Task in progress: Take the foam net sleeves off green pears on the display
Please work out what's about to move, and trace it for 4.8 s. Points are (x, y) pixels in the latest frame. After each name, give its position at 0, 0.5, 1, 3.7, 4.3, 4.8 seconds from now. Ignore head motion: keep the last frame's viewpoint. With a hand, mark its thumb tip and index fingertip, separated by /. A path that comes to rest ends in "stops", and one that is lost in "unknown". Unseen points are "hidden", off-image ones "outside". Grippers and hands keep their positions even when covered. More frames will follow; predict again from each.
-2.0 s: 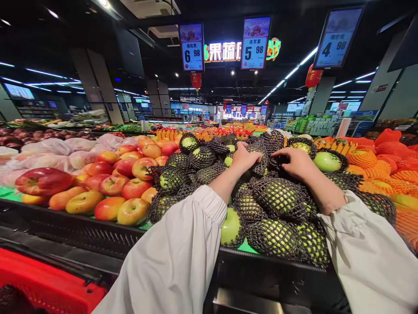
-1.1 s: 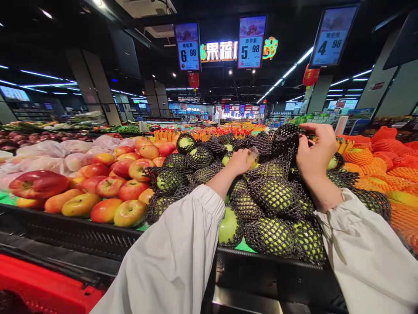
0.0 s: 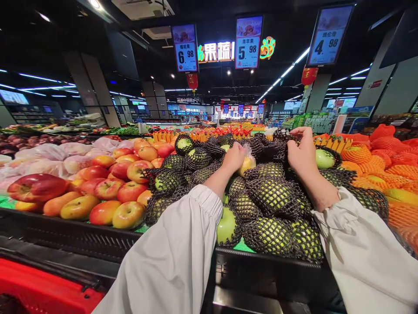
black foam net sleeve: (277, 147) (268, 152) (261, 145) (257, 147) (262, 156) (269, 144)
yellow pear in clear wrap: (247, 163) (245, 161) (230, 132) (253, 143) (263, 153) (273, 143)
left hand: (244, 149)/(243, 151) (254, 170)/(242, 159) (242, 127)/(229, 129) (246, 129)/(257, 133) (262, 144)/(267, 144) (262, 139)/(257, 140)
right hand: (290, 142)/(290, 133) (273, 144)/(277, 145) (269, 144)/(266, 142) (278, 135)/(273, 141) (259, 168)/(259, 139) (261, 155)/(275, 136)

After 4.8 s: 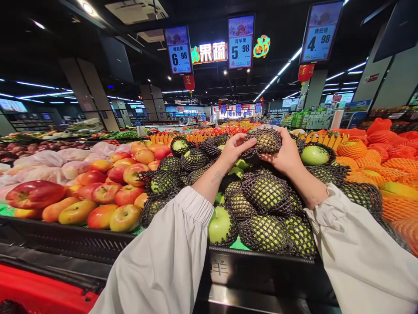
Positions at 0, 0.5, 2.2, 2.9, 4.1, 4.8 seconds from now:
black foam net sleeve: (263, 143) (265, 138) (258, 137) (260, 143) (238, 131) (213, 132)
yellow pear in clear wrap: (266, 141) (276, 136) (259, 138) (260, 139) (238, 131) (213, 132)
left hand: (255, 138)/(251, 140) (247, 134)/(245, 140) (260, 158)/(248, 124) (263, 160)/(254, 136) (249, 140)/(229, 130) (223, 139)/(204, 127)
right hand: (255, 154)/(269, 134) (264, 143)/(276, 134) unknown

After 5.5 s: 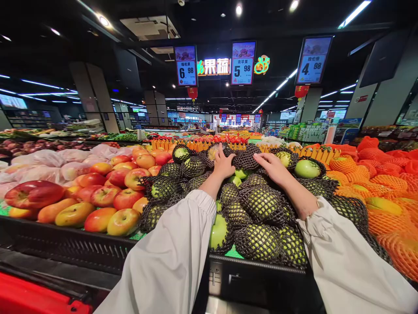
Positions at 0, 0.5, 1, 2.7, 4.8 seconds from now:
black foam net sleeve: (249, 158) (249, 158) (254, 158) (261, 161) (253, 170)
green pear: (240, 174) (240, 174) (240, 174) hidden (248, 153)
left hand: (232, 167)/(234, 158) (219, 147)/(221, 150) (240, 153)/(238, 155) unknown
right hand: (253, 156)/(252, 158) (252, 160)/(253, 160) (255, 158)/(259, 151) (267, 150)/(275, 149) (259, 150)/(261, 153)

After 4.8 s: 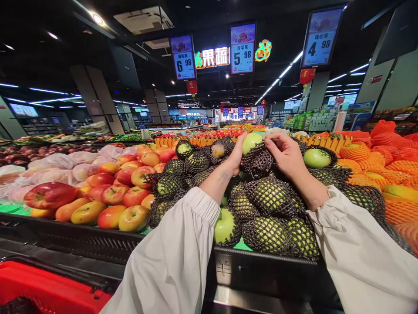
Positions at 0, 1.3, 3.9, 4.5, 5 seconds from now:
black foam net sleeve: (258, 161) (253, 164) (266, 150) (264, 147) (213, 134)
green pear: (253, 145) (252, 158) (267, 149) (261, 147) (213, 135)
left hand: (246, 130)/(258, 141) (250, 144)/(258, 157) (250, 147)/(254, 129) (259, 160)/(253, 132) (226, 138)/(203, 135)
right hand: (264, 141)/(266, 144) (253, 170)/(250, 142) (273, 135)/(268, 135) (277, 133)/(274, 138) (265, 146)/(269, 145)

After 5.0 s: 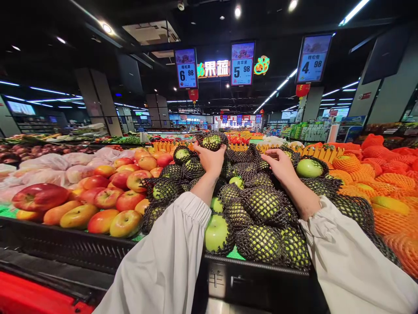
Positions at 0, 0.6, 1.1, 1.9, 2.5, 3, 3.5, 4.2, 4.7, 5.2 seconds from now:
black foam net sleeve: (212, 141) (201, 148) stops
green pear: (212, 142) (200, 149) stops
black foam net sleeve: (249, 166) (249, 166) (249, 166) (249, 166) (254, 156) (260, 156) (261, 156) (267, 158) (276, 156) (264, 157)
green pear: (236, 182) (236, 182) (236, 182) (236, 182) (236, 182) (236, 182) (237, 181) (238, 180) (242, 153) (243, 154)
left hand: (224, 145)/(202, 142) (212, 153)/(200, 140) (210, 150)/(197, 144) (239, 166)/(241, 165) (243, 153)/(243, 150) (239, 187)/(241, 182) unknown
right hand: (261, 154)/(265, 154) (259, 156)/(263, 155) (259, 157)/(262, 155) (259, 157)/(262, 156) (259, 161)/(261, 150) (270, 159)/(274, 157) (268, 162)/(270, 151) (278, 158)/(280, 153) (280, 151)/(287, 148) (266, 154)/(271, 151)

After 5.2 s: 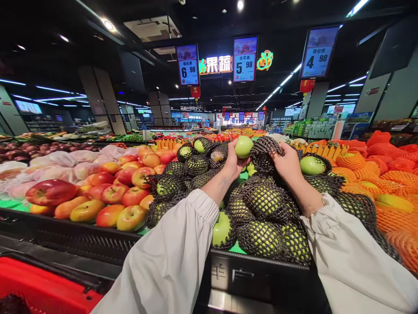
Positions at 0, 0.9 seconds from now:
right hand: (268, 151)/(273, 148) (260, 151)/(261, 146)

